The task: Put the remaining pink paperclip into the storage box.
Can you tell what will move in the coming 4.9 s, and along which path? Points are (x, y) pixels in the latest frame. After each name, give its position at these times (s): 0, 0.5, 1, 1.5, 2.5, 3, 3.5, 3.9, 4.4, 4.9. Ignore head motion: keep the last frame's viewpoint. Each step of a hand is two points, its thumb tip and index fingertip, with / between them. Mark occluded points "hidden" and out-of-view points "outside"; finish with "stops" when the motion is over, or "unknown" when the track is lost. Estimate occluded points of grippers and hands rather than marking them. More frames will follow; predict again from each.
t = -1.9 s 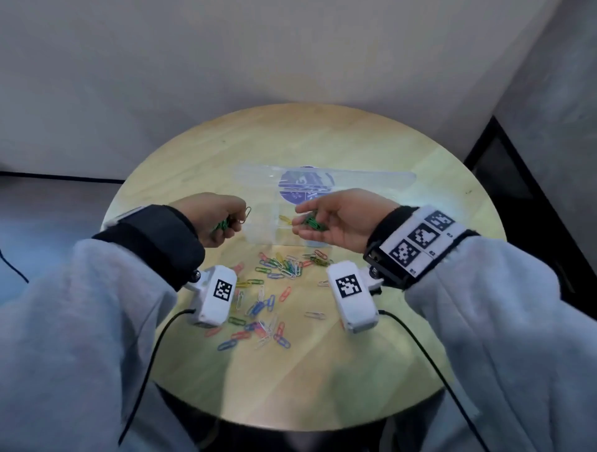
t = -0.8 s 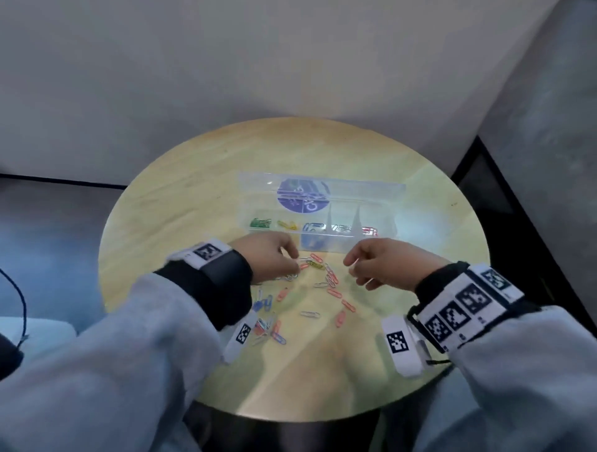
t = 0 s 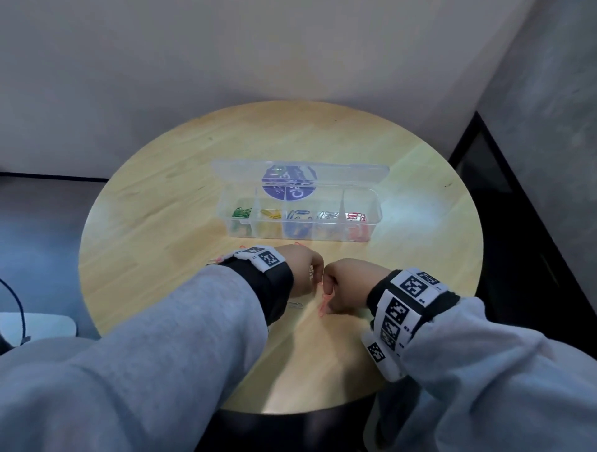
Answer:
small bunch of pink paperclips: hidden hidden hidden (281, 264) hidden hidden (245, 268) (246, 268) stops
left hand: (311, 280)/(320, 278) (315, 287)/(317, 285) (298, 272)/(293, 267) (280, 257)/(294, 258) (314, 311)/(308, 311) (269, 250)/(288, 236) (257, 263)/(260, 265) (261, 319)/(250, 311) (260, 317)/(255, 308) (252, 260)/(256, 263)
right hand: (323, 309)/(327, 294) (335, 309)/(328, 309) (347, 286)/(344, 283) (348, 264)/(338, 266) (336, 273)/(333, 270) (333, 279)/(335, 275) (335, 278)/(335, 276) (332, 265)/(324, 276) (317, 269)/(326, 270) (321, 271)/(320, 270)

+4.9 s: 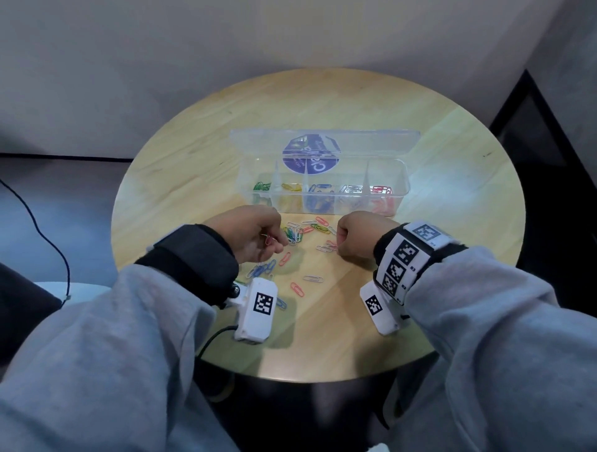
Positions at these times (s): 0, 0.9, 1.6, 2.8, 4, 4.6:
small bunch of pink paperclips: (271, 241) hidden (252, 236) hidden (279, 237) (291, 228)
left hand: (272, 233)/(276, 236) (301, 290)/(297, 286) (258, 229)/(255, 220) (279, 250)/(278, 244) (275, 238)/(265, 220) (307, 215)/(297, 207)
right hand: (343, 246)/(342, 245) (358, 255)/(354, 256) (349, 261)/(348, 262) (339, 233)/(314, 220) (352, 243)/(348, 242) (349, 239)/(354, 234)

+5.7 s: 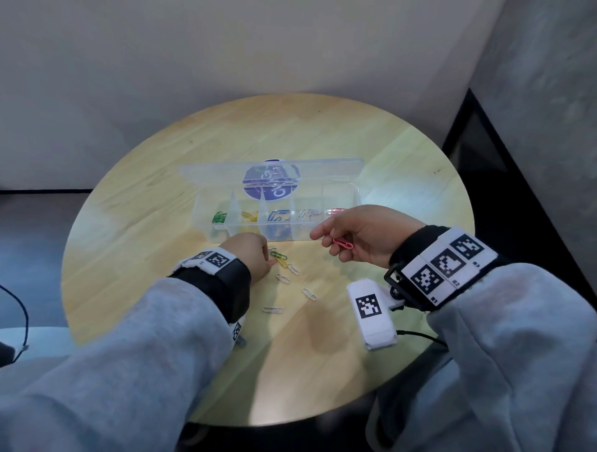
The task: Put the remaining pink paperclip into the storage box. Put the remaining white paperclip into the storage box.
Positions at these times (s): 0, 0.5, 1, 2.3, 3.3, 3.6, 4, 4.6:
bunch of pink paperclips: (343, 244) (361, 218) (356, 203) (337, 215) stops
small bunch of pink paperclips: hidden (295, 226) (342, 194) hidden hidden hidden hidden hidden
left hand: (273, 257)/(266, 259) (291, 233)/(285, 233) (340, 188)/(337, 190) (275, 309)/(277, 302) (284, 283)/(282, 272) (290, 281)/(289, 273) (289, 280)/(287, 279) (274, 260)/(270, 251)
right hand: (335, 238)/(313, 240) (358, 209)/(341, 210) (357, 196)/(353, 184) (308, 293)/(314, 289) (300, 273)/(297, 268) (307, 274)/(307, 272) (316, 283)/(313, 282) (319, 291)/(317, 291)

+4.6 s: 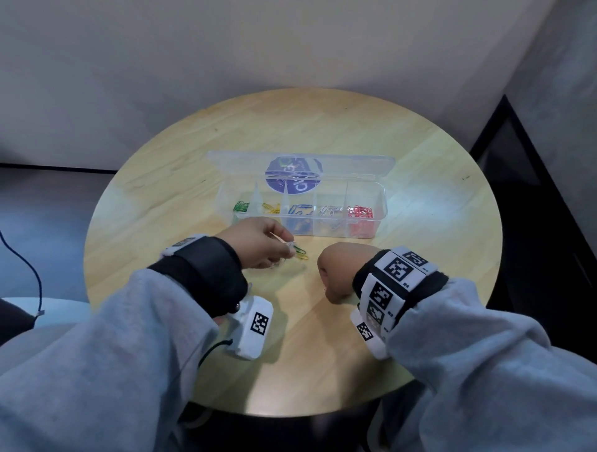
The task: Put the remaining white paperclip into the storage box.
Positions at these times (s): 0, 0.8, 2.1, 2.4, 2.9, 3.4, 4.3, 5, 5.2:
bunch of white paperclips: hidden (242, 241) hidden hidden (161, 257) hidden hidden hidden (195, 258)
bunch of white paperclips: hidden (327, 261) hidden hidden (287, 286) hidden hidden hidden (282, 292)
left hand: (294, 253)/(292, 244) (247, 236)/(257, 227) (261, 267)/(266, 265) (255, 269)/(250, 270) (171, 245)/(158, 246) (203, 274)/(201, 283) (214, 291)/(212, 282) (220, 261)/(209, 261) (210, 251)/(201, 248)
right hand: (336, 289)/(334, 288) (324, 256)/(311, 261) (311, 276)/(314, 277) (319, 279)/(319, 277) (286, 284)/(266, 285) (239, 301)/(250, 297) (246, 308)/(257, 298) (252, 300)/(257, 299) (265, 291)/(261, 284)

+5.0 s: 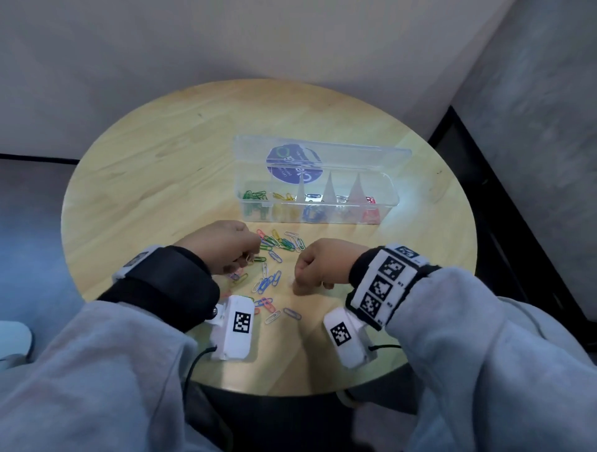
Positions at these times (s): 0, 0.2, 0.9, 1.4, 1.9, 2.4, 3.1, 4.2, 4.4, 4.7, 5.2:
bunch of white paperclips: hidden (234, 248) hidden hidden hidden hidden (219, 236) hidden hidden hidden hidden
bunch of white paperclips: hidden (326, 275) hidden hidden hidden hidden (334, 254) hidden hidden hidden (327, 248)
left hand: (254, 250)/(249, 249) (245, 240)/(243, 236) (244, 278)/(241, 276) (254, 289)/(255, 284) (252, 285)/(254, 282) (254, 257)/(247, 260) (226, 228)/(219, 222) (220, 237)/(214, 241) (228, 241)/(225, 244) (231, 246)/(228, 246) (230, 244)/(220, 246)
right hand: (294, 286)/(302, 284) (305, 276)/(306, 269) (286, 313)/(286, 304) (283, 316)/(276, 314) (276, 327)/(267, 322) (297, 282)/(304, 277) (320, 240)/(317, 246) (260, 271)/(273, 263) (270, 267)/(275, 265) (282, 276)/(284, 272) (312, 246)/(307, 240)

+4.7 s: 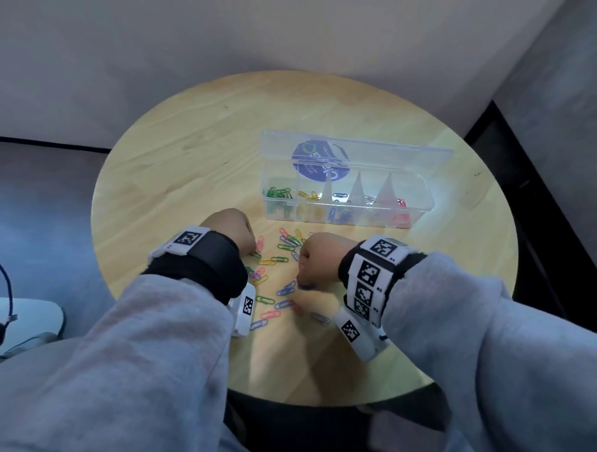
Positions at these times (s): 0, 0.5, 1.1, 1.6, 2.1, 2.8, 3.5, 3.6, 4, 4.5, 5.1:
bunch of white paperclips: hidden hidden (241, 219) hidden hidden hidden (287, 226) (293, 227) (295, 227) (297, 226) (299, 226)
bunch of white paperclips: hidden (354, 253) hidden hidden hidden (365, 249) hidden hidden hidden (387, 260) (389, 249)
left hand: (253, 245)/(250, 244) (253, 243)/(243, 245) (257, 211)/(256, 206) (292, 232)/(299, 224) (284, 250)/(293, 250) (285, 258)/(286, 257) (300, 216)/(305, 215) (307, 216)/(313, 218) (321, 245)/(322, 239) (313, 253)/(311, 252) (311, 219)/(312, 215)
right hand: (305, 279)/(306, 275) (337, 249)/(332, 243) (328, 240)/(342, 237) (320, 250)/(319, 237) (330, 265)/(334, 263) (358, 246)/(353, 243) (328, 253)/(338, 249) (328, 255)/(338, 252) (340, 259)/(345, 260) (363, 257)/(376, 252) (380, 243)/(377, 236)

